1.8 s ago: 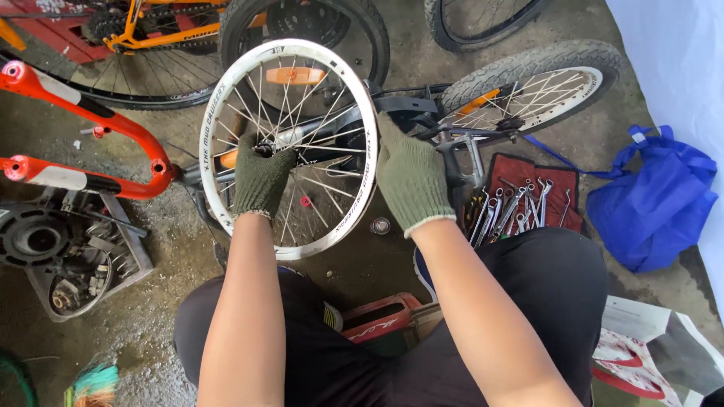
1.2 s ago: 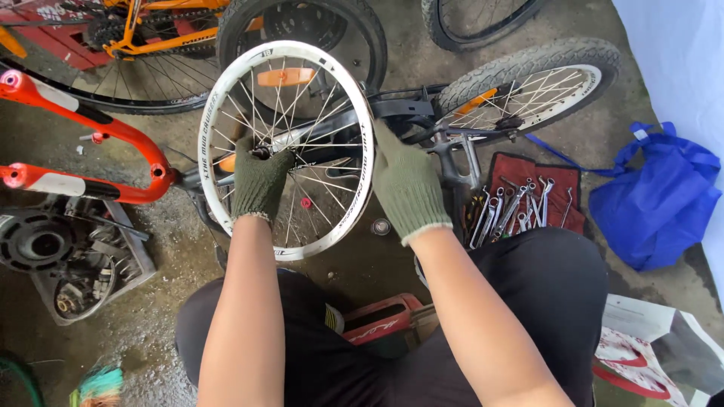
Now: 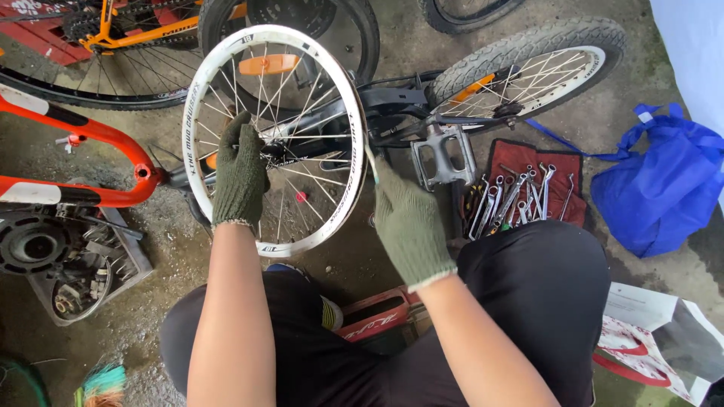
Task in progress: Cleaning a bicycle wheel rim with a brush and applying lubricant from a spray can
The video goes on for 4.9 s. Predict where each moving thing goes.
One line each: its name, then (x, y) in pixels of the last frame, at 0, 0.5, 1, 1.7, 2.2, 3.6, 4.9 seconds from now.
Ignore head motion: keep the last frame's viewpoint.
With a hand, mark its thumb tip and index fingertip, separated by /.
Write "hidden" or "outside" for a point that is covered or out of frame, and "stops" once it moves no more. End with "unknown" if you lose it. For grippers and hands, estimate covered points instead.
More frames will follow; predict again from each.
small cleaning brush: (370, 155) (369, 140) (364, 103) (361, 104) (371, 135) (364, 108) (366, 121)
right hand: (376, 188)/(371, 159) (378, 170)/(369, 140) (363, 124)/(364, 93) (365, 140)/(354, 107) (376, 174)/(367, 137) (373, 140)/(369, 103) (365, 156)/(358, 124)

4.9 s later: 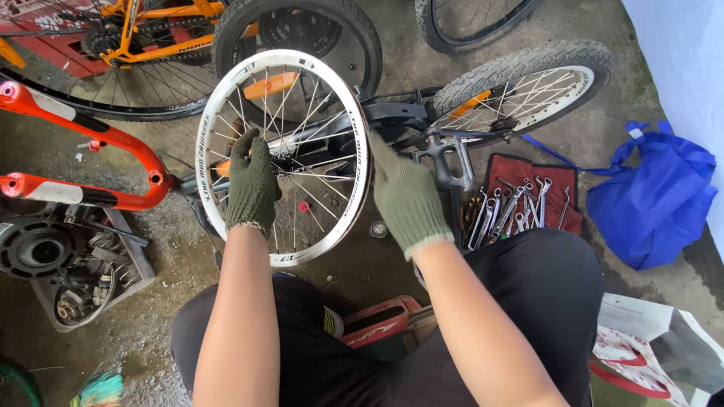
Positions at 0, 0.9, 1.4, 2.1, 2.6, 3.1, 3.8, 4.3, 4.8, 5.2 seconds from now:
small cleaning brush: (370, 131) (368, 118) (377, 163) (378, 164) (378, 177) (369, 119) (366, 121) (373, 184) (372, 140) (372, 148)
right hand: (368, 164)/(363, 134) (369, 148)/(364, 123) (380, 187)/(374, 154) (378, 196)/(374, 168) (382, 210)/(372, 174) (377, 150)/(363, 110) (369, 152)/(362, 118) (365, 201)/(378, 185) (370, 172)/(363, 137) (375, 172)/(373, 139)

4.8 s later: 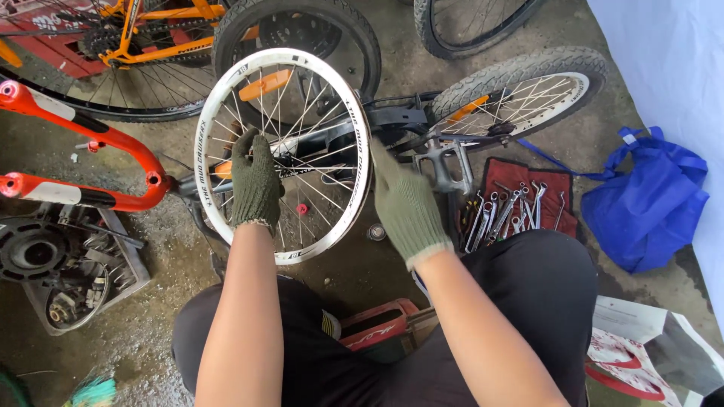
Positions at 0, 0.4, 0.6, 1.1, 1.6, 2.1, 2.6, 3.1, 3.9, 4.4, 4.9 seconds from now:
small cleaning brush: (372, 141) (372, 149) (362, 113) (377, 153) (378, 163) (369, 121) (375, 154) (374, 156) (381, 172) (370, 134) (379, 180)
right hand: (370, 173)/(363, 139) (374, 174)/(373, 141) (373, 138)/(365, 108) (376, 176)/(372, 149) (381, 184)/(376, 163) (372, 148)/(364, 124) (381, 172)/(371, 148) (379, 179)/(376, 153) (391, 195)/(383, 168) (376, 154)/(369, 130) (386, 200)/(387, 189)

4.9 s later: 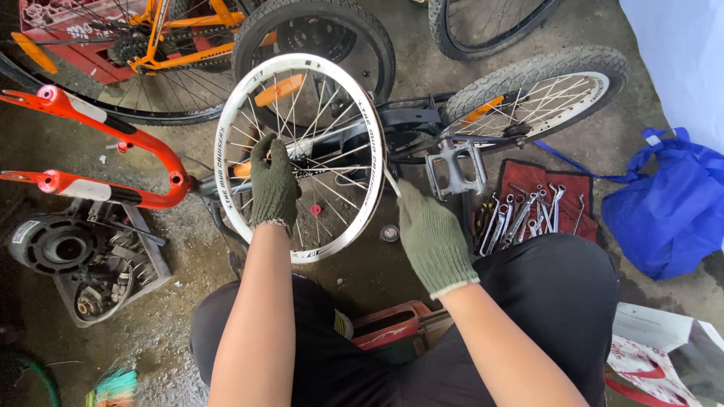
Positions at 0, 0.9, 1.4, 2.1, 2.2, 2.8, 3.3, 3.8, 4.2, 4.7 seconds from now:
white spoked bicycle wheel rim: (300, 158) (301, 157) (304, 163) (315, 161) (315, 158) (307, 181) (302, 157) (304, 164) stops
small cleaning brush: (391, 181) (409, 168) (410, 148) (417, 133) (420, 126) (387, 124) (381, 127) (381, 130) (382, 148) (377, 131)
left hand: (277, 139)/(275, 137) (279, 138)/(276, 136) (294, 135)/(252, 137) (383, 236)/(373, 209) (390, 230)/(380, 208) (400, 249)/(375, 222) (347, 214)/(360, 195) (368, 217)/(375, 210) (363, 218)/(374, 202) (369, 218)/(374, 202)
right hand: (398, 201)/(400, 190) (410, 196)/(401, 190) (368, 177)/(402, 197) (372, 164)/(396, 179) (371, 166)/(392, 179) (347, 172)/(377, 187) (386, 175)/(381, 133) (393, 166)/(384, 141) (398, 186)/(387, 146) (389, 167)/(398, 128)

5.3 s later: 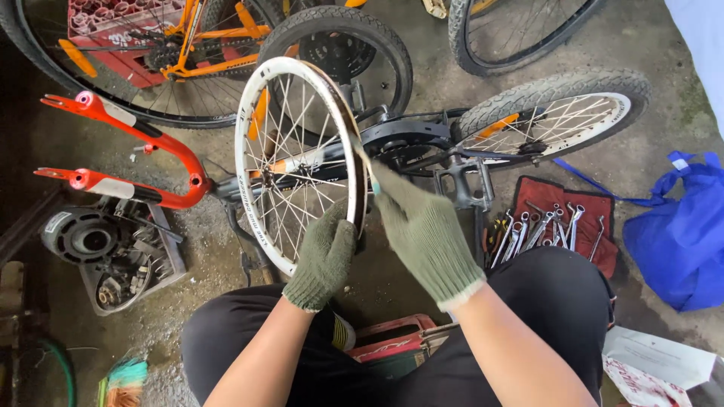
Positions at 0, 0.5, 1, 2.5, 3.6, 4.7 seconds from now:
white spoked bicycle wheel rim: (300, 167) (293, 169) (299, 173) (300, 179) (284, 172) (311, 185)
small cleaning brush: (365, 162) (361, 179) (368, 178) (370, 141) (358, 168) (389, 130)
left hand: (346, 220)/(367, 224) (344, 220)/(360, 218) (357, 226)/(367, 215) (358, 235)/(368, 211) (339, 217)/(355, 213) (376, 254)/(376, 237)
right hand: (377, 198)/(368, 162) (376, 221)/(367, 183) (382, 221)/(368, 180) (381, 195)/(374, 168) (379, 214)/(370, 167) (399, 169)/(394, 134)

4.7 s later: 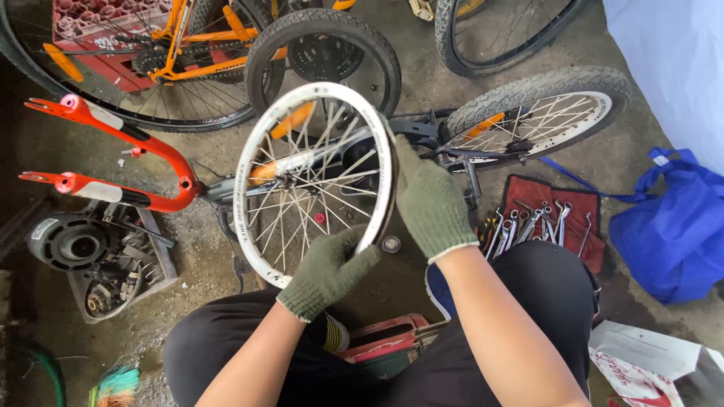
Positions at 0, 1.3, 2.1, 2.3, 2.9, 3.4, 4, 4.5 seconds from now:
small cleaning brush: (390, 133) (405, 146) (407, 146) (406, 172) (407, 166) (397, 149) (401, 156) (408, 175)
left hand: (378, 254)/(377, 237) (383, 262)/(386, 247) (385, 266)/(382, 246) (385, 264)/(380, 245) (392, 259)/(374, 255) (387, 253)/(372, 253) (384, 251)/(369, 252) (384, 247)/(369, 251)
right hand: (400, 172)/(395, 137) (411, 184)/(406, 152) (415, 178)/(407, 152) (416, 196)/(404, 172) (411, 192)/(403, 167) (407, 181)/(399, 151) (412, 182)/(407, 157) (415, 199)/(412, 180)

